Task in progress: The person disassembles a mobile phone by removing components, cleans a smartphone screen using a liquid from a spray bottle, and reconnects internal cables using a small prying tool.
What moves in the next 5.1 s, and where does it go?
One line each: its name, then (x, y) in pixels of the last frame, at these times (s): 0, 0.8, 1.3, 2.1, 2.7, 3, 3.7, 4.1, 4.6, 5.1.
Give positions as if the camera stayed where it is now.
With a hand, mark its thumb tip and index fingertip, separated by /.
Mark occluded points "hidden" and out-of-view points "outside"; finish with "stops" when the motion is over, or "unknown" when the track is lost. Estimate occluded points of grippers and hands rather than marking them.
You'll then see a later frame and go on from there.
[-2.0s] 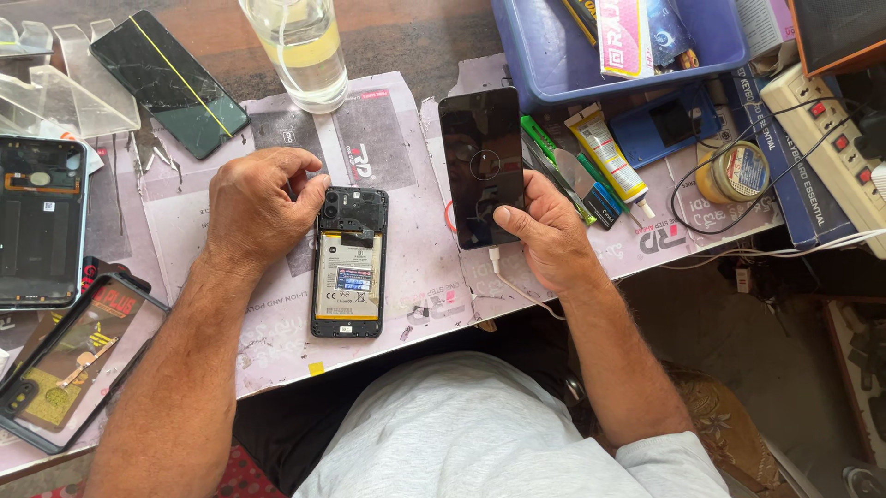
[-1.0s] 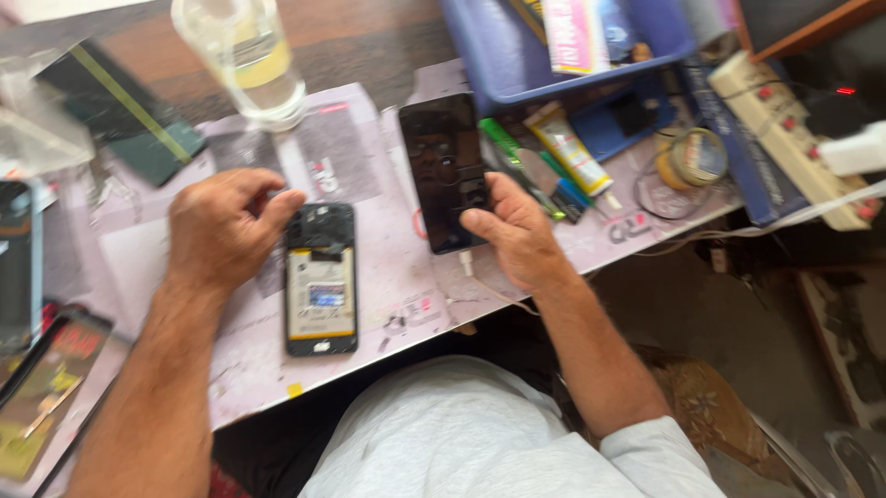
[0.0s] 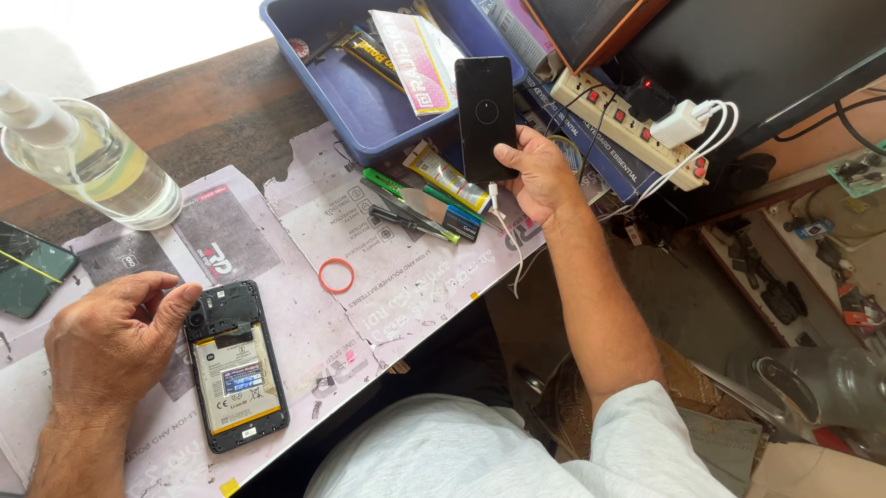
black smartphone with charging cable: (486, 120) (484, 128) (474, 188) (463, 196) stops
clear spray bottle: (100, 166) (100, 166) (100, 166) (100, 166) (297, 142) (322, 164) (329, 152) stops
opened phone with exposed battery: (235, 367) (235, 367) (235, 367) (235, 367) (235, 367) (235, 367) (249, 365) (260, 355) (259, 356) (248, 364)
left hand: (196, 291)/(175, 289) (193, 296)/(173, 292) (191, 295)/(173, 292) (176, 274)/(125, 263) (307, 153)/(263, 131) (313, 202)/(276, 175) (229, 478)/(170, 421) (249, 457)/(194, 399) (250, 452)/(194, 399) (247, 455)/(182, 409)
right hand: (498, 147)/(491, 131) (503, 148)/(497, 123) (506, 199)/(495, 168) (484, 190)/(486, 169) (302, 383)/(294, 366) (301, 363)/(289, 351) (227, 347)/(210, 321) (381, 251)/(379, 236) (436, 238)/(437, 228) (447, 254)/(455, 247)

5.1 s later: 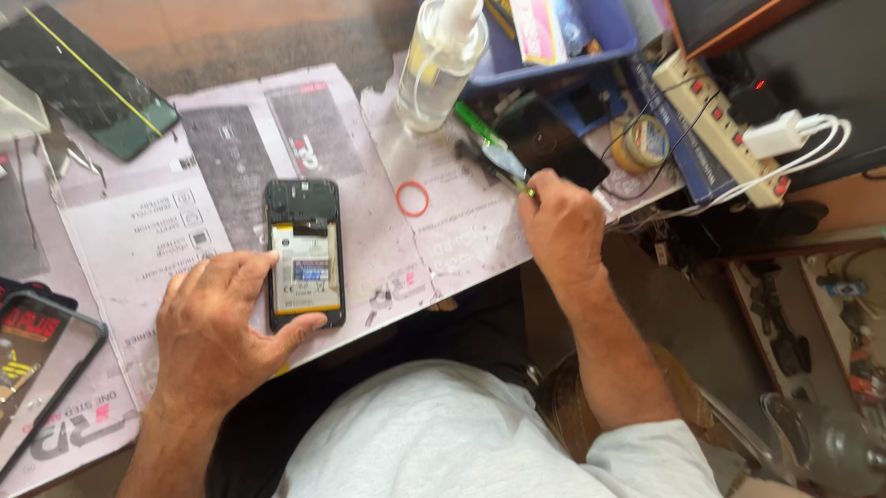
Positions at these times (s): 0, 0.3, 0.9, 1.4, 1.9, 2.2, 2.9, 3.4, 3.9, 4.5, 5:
opened phone with exposed battery: (306, 255) (306, 257) (303, 254) (316, 253) (318, 260) (326, 267) (334, 276) (335, 278) (333, 276) stops
green precision screwdriver: (512, 180) (537, 186) (374, 190) (346, 142) (324, 140) (323, 150) (325, 162) (320, 178) (291, 196) stops
left hand: (319, 322)/(271, 264) (319, 324)/(271, 265) (312, 321)/(252, 267) (317, 299)/(238, 247) (290, 275)/(249, 221) (282, 258)/(256, 191) (287, 266)/(262, 197) (290, 270)/(265, 197) (289, 269)/(263, 195) (285, 264)/(262, 197) (285, 263)/(270, 196)
right hand: (523, 193)/(534, 188) (563, 197)/(564, 183) (373, 175)/(366, 168) (339, 171)/(332, 154) (298, 147)/(312, 120) (298, 165)/(304, 115) (298, 170)/(306, 125) (296, 187)/(294, 143) (270, 191)/(268, 172) (259, 181)/(250, 162) (264, 187)/(255, 164)

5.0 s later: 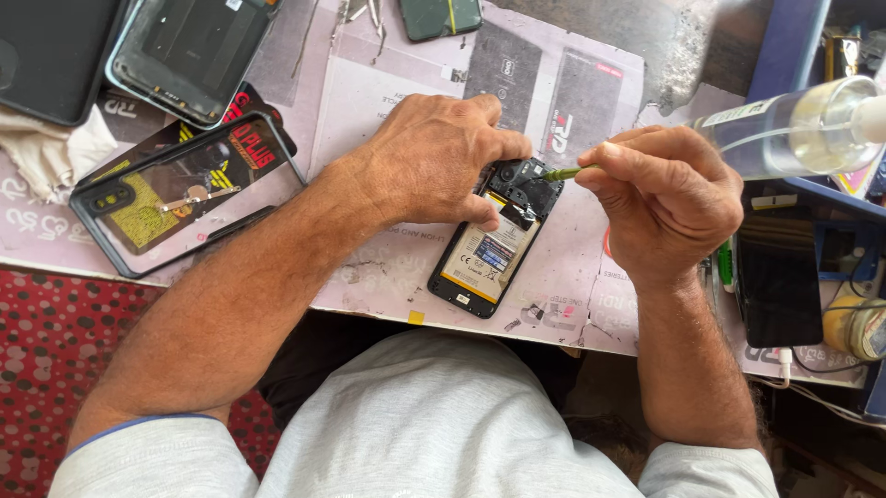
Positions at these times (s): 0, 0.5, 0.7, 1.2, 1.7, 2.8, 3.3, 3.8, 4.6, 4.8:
green precision screwdriver: (561, 174) (564, 172) (566, 172) (566, 171) (574, 170) (588, 173) (576, 171) (571, 173) stops
right hand: (580, 176)/(601, 154) (581, 176)/(604, 150) (577, 183)/(598, 156) (585, 172)/(602, 146) (586, 175)/(606, 152) (598, 177)/(618, 157) (582, 182)/(599, 159) (582, 179)/(594, 153) stops

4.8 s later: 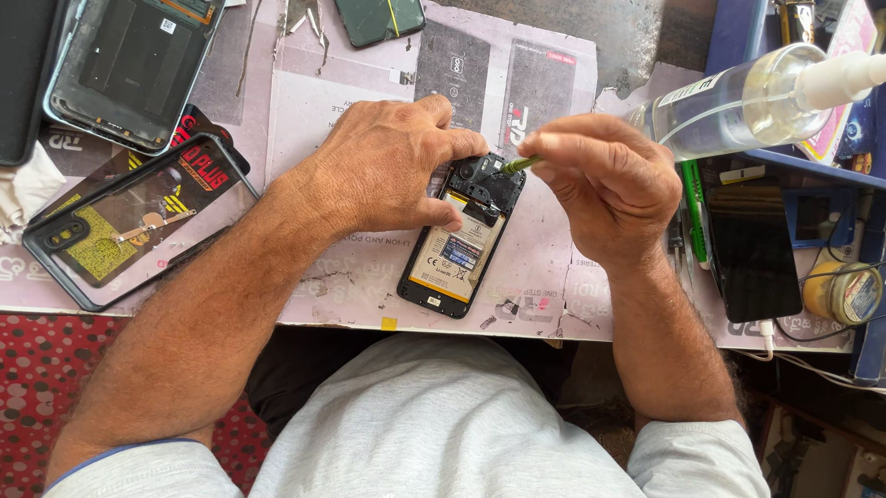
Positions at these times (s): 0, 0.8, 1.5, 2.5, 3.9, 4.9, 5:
opened phone with exposed battery: (462, 235) (460, 234) (461, 234) (471, 219) stops
green precision screwdriver: (522, 163) (532, 163) (548, 148) (597, 88) outside outside outside
cracked phone screen with yellow band: (379, 19) (379, 19) (379, 19) (379, 19) outside outside outside
left hand: (458, 230)/(484, 151) (456, 231)/(480, 151) (468, 222)/(485, 146) (422, 122)/(401, 105) (387, 1)/outside (407, 66)/(416, 59) (403, 69)/(423, 62)
right hand: (535, 169)/(543, 144) (529, 167)/(541, 136) (560, 150)/(574, 112) (586, 89)/(594, 42) outside outside outside

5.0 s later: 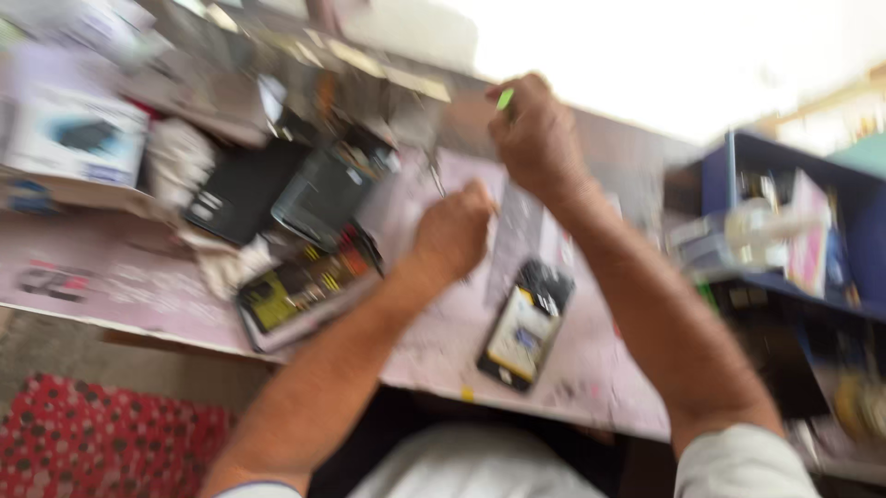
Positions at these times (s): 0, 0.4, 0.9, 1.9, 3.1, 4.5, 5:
green precision screwdriver: (505, 100) (627, 256) (622, 294) (569, 319) (470, 283) (570, 367) (579, 361)
black motherboard cover: (545, 284) (545, 284) (545, 284) (548, 278) (451, 248) (423, 255) (423, 255)
left hand: (480, 218)/(493, 215) (469, 261)/(476, 264) (446, 271)/(452, 265) (519, 312)/(551, 237) (421, 142)/(405, 148) (506, 343)/(542, 281) (503, 336)/(547, 293)
right hand: (502, 113)/(494, 95) (610, 258)/(595, 256) (615, 298)/(610, 292) (556, 307)/(561, 298) (463, 272)/(467, 263) (569, 377)/(593, 332) (584, 366)/(615, 330)

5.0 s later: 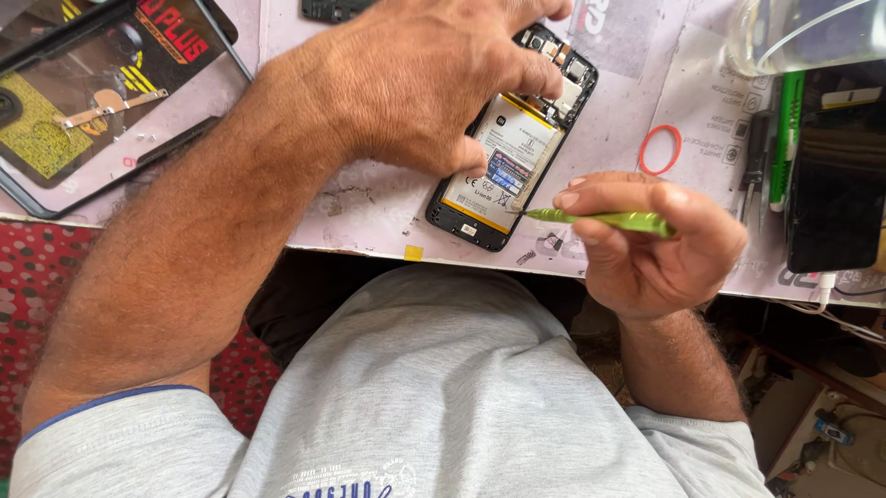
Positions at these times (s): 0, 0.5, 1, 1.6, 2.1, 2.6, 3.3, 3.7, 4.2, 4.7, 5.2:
green precision screwdriver: (588, 219) (629, 199) (691, 136) (682, 148) (675, 137) (668, 150) (547, 228) (545, 234) (497, 248) (511, 253) (510, 245)
left hand: (469, 161)/(554, 88) (432, 217)/(563, 84) (453, 181)/(565, 17) (465, 157)/(541, 15) (463, 157)/(538, 18) (472, 166)/(551, 16) (469, 174)/(554, 10) (469, 174)/(550, 7) (471, 170)/(550, 3) (462, 207)/(554, 76) (447, 221)/(477, 166)
right hand: (593, 224)/(673, 176) (631, 204)/(731, 166) (695, 150)/(816, 111) (688, 152)/(801, 120) (678, 145)/(781, 118) (672, 151)/(771, 123) (539, 229)/(607, 185) (530, 233)/(590, 199) (492, 275)/(516, 255) (504, 281)/(538, 264) (514, 264)/(539, 240)

